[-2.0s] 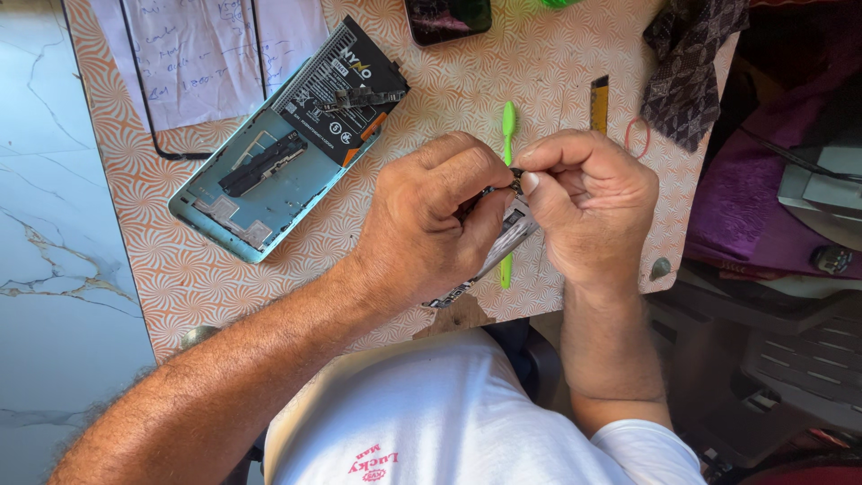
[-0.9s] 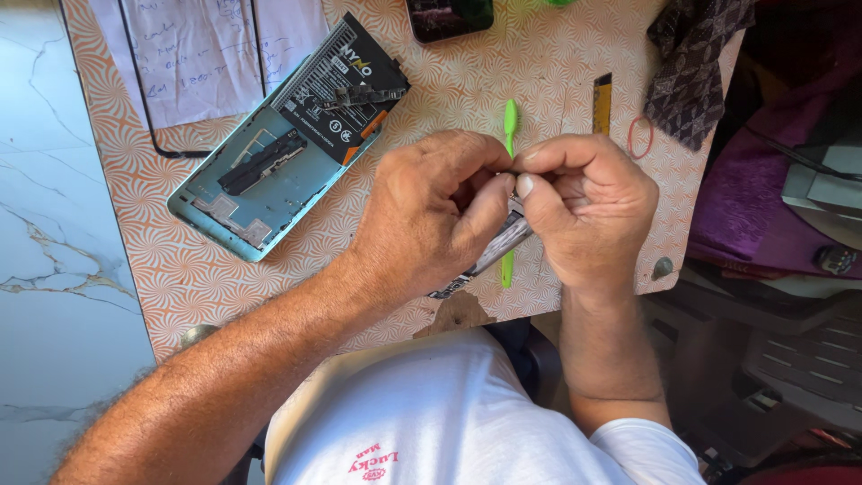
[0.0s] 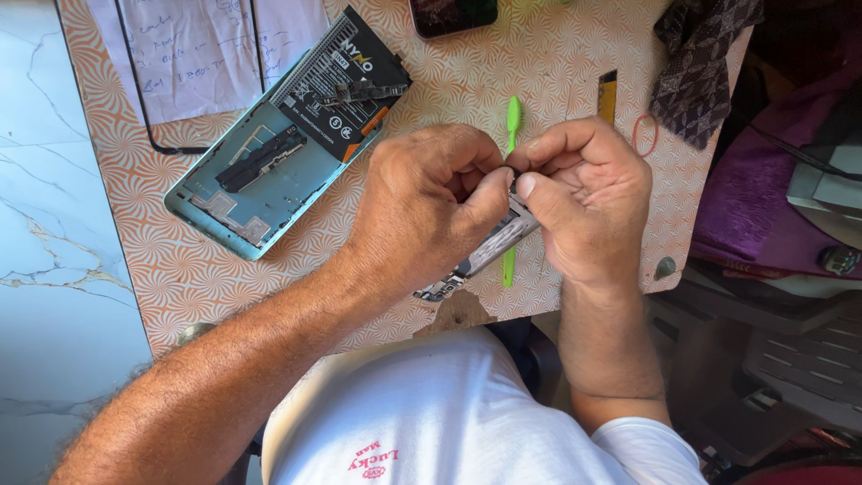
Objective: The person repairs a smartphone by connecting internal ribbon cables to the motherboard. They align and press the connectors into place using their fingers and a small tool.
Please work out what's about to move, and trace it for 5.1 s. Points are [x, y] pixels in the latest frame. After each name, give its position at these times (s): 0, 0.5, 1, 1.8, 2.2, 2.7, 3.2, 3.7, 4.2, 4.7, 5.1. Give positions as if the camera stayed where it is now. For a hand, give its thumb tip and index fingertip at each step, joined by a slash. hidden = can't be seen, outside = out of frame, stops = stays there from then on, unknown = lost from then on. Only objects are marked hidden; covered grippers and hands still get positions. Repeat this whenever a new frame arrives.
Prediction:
left hand: [503, 181]/[494, 174] [506, 189]/[494, 175] [493, 177]/[497, 174] [491, 197]/[499, 173] [502, 183]/[497, 170] [502, 184]/[496, 174] [502, 186]/[496, 176] [498, 182]/[494, 175] [491, 180]/[497, 174] [508, 190]/[496, 178] [503, 186]/[497, 176]

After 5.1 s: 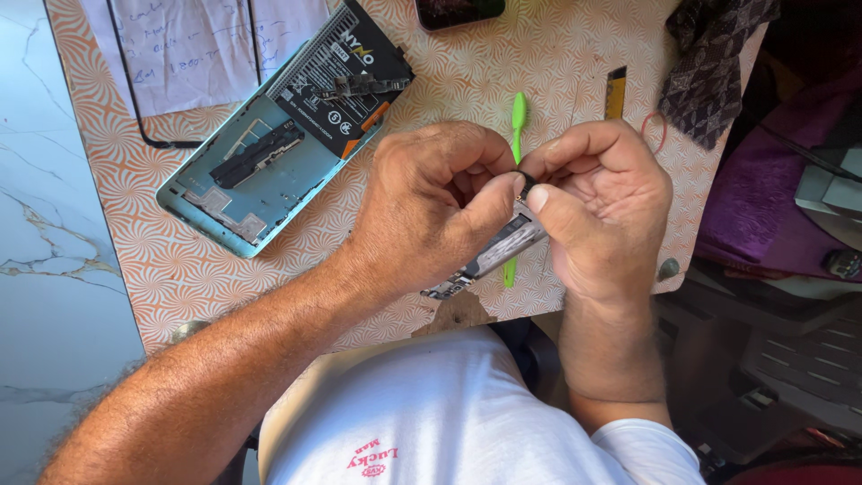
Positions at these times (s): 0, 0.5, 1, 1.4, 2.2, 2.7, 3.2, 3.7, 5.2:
opened smartphone chassis with ribbon cables: [494, 245] [497, 245] [495, 245] [491, 246] [472, 243] [475, 239] [471, 246] [474, 239] [467, 238]
left hand: [510, 186]/[504, 176] [511, 193]/[508, 181] [508, 188]/[504, 179] [510, 191]/[500, 182] [500, 184]/[494, 187] [501, 176]/[493, 175] [498, 186]/[494, 187] [502, 173]/[505, 172] [496, 174]/[493, 176]
right hand: [538, 191]/[557, 158] [537, 186]/[557, 158] [539, 193]/[552, 158] [536, 194]/[548, 161] [526, 192]/[538, 170] [527, 182]/[534, 163] [520, 192]/[542, 169] [525, 188]/[543, 162] [512, 192]/[541, 165]

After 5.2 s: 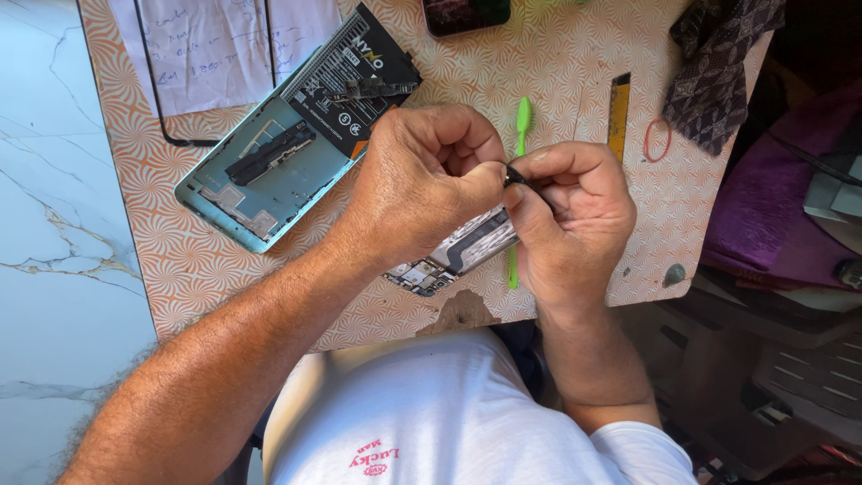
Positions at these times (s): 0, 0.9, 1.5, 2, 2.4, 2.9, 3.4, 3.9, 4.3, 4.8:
right hand: [513, 192]/[543, 165] [525, 177]/[542, 163] [524, 177]/[542, 156] [527, 180]/[543, 168] [528, 181]/[541, 161] [527, 186]/[542, 155] stops

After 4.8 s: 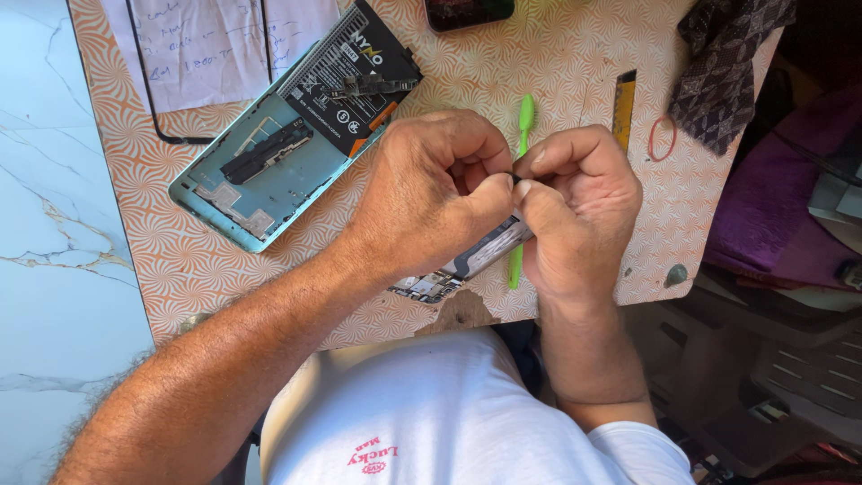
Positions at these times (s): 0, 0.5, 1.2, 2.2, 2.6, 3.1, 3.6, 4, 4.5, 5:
left hand: [508, 189]/[498, 180] [503, 188]/[497, 178] [500, 183]/[495, 177] [488, 176]/[506, 171] [501, 174]/[514, 178] [501, 188]/[510, 177] [498, 195]/[498, 185] [505, 189]/[496, 185] [508, 185]/[498, 185] [505, 178]/[503, 171]
right hand: [525, 189]/[545, 163] [526, 188]/[546, 165] [531, 193]/[542, 160] [531, 190]/[554, 171] [534, 190]/[563, 174] [541, 186]/[568, 168] [534, 188]/[564, 175] [536, 191]/[562, 179] [535, 185]/[556, 178] [546, 190]/[558, 153]

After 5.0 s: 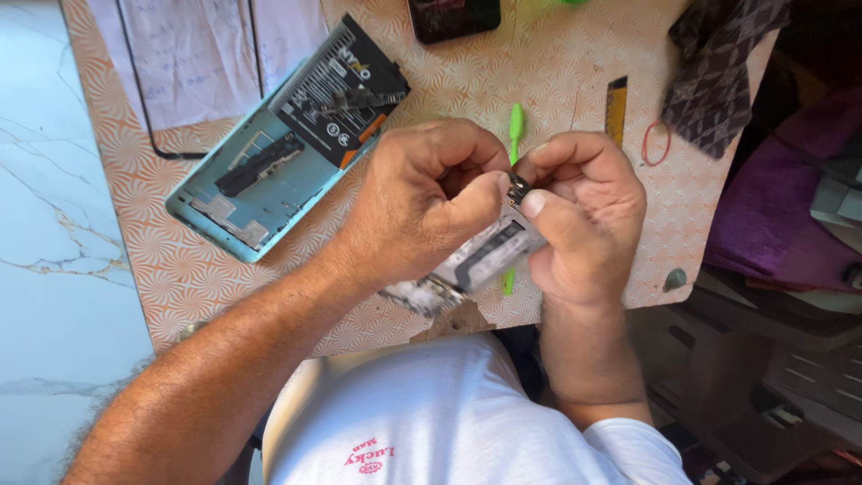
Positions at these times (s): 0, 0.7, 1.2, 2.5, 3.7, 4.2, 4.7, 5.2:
opened smartphone chassis with ribbon cables: [477, 252] [483, 266] [480, 338] [455, 363] stops
left hand: [495, 187]/[493, 180] [483, 184]/[484, 182] [455, 266]/[464, 266] [413, 282]/[416, 290] [420, 275]/[426, 279] [420, 283]/[422, 286] stops
right hand: [536, 197]/[547, 162] [522, 213]/[551, 155] [489, 285]/[499, 252] [448, 308]/[441, 277] [452, 304]/[444, 280] [454, 298]/[456, 255] stops

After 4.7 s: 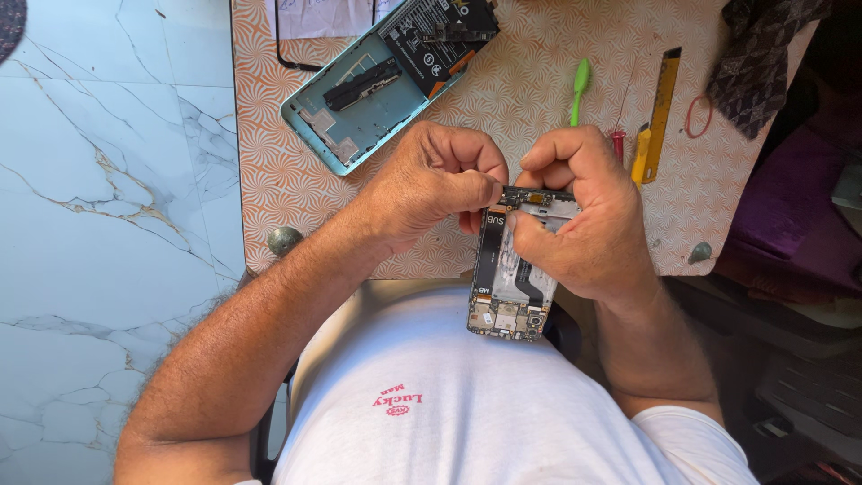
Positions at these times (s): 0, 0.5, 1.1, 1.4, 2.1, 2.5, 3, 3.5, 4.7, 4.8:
opened smartphone chassis with ribbon cables: [521, 263] [520, 265] [511, 268] [509, 271] [505, 270] [502, 268] [500, 267] [491, 274] [490, 286] [490, 286]
left hand: [495, 190]/[498, 196] [496, 192]/[497, 196] [497, 192]/[492, 199] [501, 195]/[492, 200] [495, 196]/[491, 202] [491, 195]/[485, 206] [492, 198]/[484, 205] [495, 203]/[491, 213] [503, 220]/[489, 227] [497, 225]/[484, 225]
right hand: [519, 214]/[533, 161] [521, 214]/[533, 163] [526, 210]/[532, 172] [524, 212]/[533, 176] [521, 213]/[528, 175] [519, 211]/[527, 177] [516, 211]/[526, 176] [507, 217]/[512, 183] [515, 239]/[511, 213] [511, 238]/[506, 212]

